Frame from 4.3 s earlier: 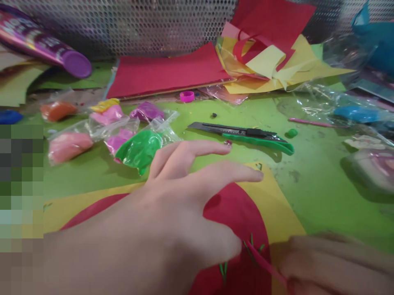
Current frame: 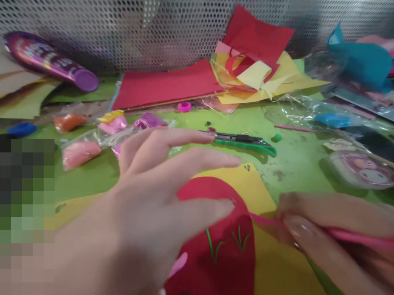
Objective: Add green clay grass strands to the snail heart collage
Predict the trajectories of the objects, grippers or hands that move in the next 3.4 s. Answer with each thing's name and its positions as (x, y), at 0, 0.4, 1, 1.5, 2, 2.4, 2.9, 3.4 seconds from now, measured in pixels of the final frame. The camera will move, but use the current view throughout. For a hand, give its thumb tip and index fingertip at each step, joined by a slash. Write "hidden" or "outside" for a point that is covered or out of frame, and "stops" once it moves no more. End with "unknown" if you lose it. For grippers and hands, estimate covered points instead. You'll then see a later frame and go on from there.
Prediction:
pink sculpting tool: (326, 233) (325, 156) hidden hidden (243, 137) hidden hidden hidden
bag of green clay: (147, 151) (147, 151) (147, 151) (148, 151) (163, 147) (164, 164) (163, 174) (167, 157)
left hand: (204, 211)/(230, 218) (110, 184)/(152, 179) (94, 172)/(119, 150) (123, 170)/(133, 137) (174, 161)/(173, 129) (170, 194)/(169, 136) (172, 243)/(137, 106) (177, 179)/(168, 130)
right hand: (279, 221)/(281, 243) (291, 145)/(287, 175) unknown

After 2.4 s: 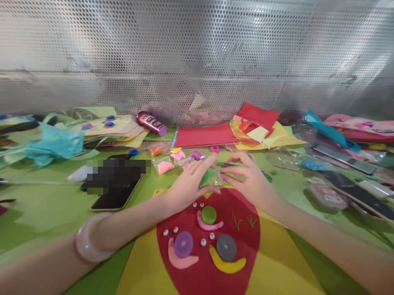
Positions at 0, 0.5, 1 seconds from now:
left hand: (219, 184)/(219, 162) (224, 195)/(217, 153) (216, 184)/(214, 160)
right hand: (221, 173)/(221, 168) (224, 175)/(218, 179) (229, 170)/(231, 171)

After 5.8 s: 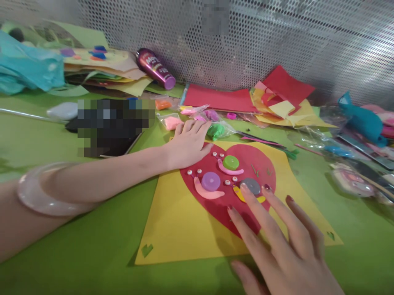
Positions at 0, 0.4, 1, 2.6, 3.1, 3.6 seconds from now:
green clay strand: hidden hidden (238, 222) (234, 202) stops
right hand: (236, 257)/(231, 214) (235, 259)/(232, 216) (270, 254)/(248, 223) (253, 193)/(239, 189) (281, 197)/(265, 193) (284, 196)/(269, 195)

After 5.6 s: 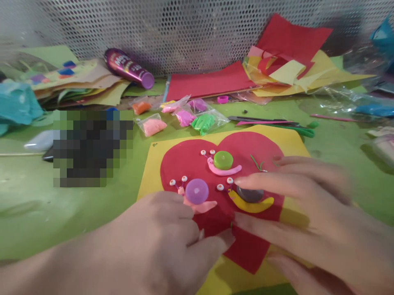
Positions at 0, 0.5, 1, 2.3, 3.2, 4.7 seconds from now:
bag of green clay: (205, 122) (205, 122) (205, 122) (219, 115) (277, 126) (211, 116)
right hand: (263, 234)/(237, 222) (258, 225)/(229, 217) (259, 220)/(234, 215) (304, 172)/(280, 157) (300, 124)/(278, 127) (290, 124)/(288, 132)

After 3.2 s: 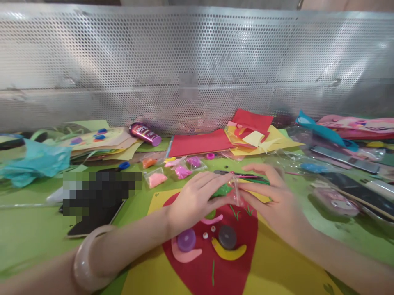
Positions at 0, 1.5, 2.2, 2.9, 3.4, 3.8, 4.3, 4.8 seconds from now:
bag of green clay: (225, 190) (199, 172) (202, 174) stops
left hand: (234, 199)/(235, 178) (202, 178)/(201, 168) (207, 189)/(209, 175) (207, 189)/(209, 174) stops
right hand: (241, 186)/(233, 186) (242, 183)/(245, 187) (243, 194)/(233, 192) (261, 204)/(233, 194) (269, 203)/(231, 193) (276, 202)/(237, 191) (242, 190)/(234, 191) (248, 191)/(241, 195)

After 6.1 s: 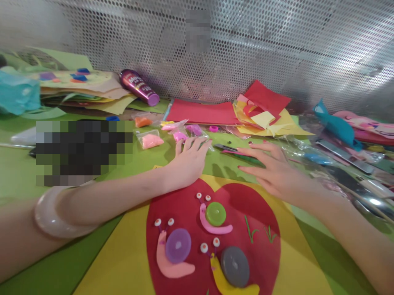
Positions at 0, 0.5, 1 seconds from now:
left hand: (206, 160)/(210, 145) (207, 160)/(210, 145) (204, 135)/(207, 122)
right hand: (255, 168)/(240, 170) (242, 171)/(242, 174) (242, 194)/(231, 189)

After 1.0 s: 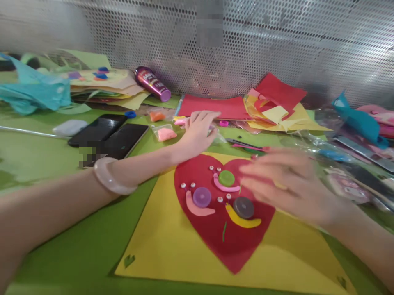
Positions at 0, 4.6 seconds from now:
bag of green clay: (212, 133) (213, 144)
short green clay strand: (240, 188) (222, 228)
left hand: (215, 129)/(218, 116) (206, 232)/(224, 222)
right hand: (253, 183)/(242, 178) (268, 216)/(248, 197)

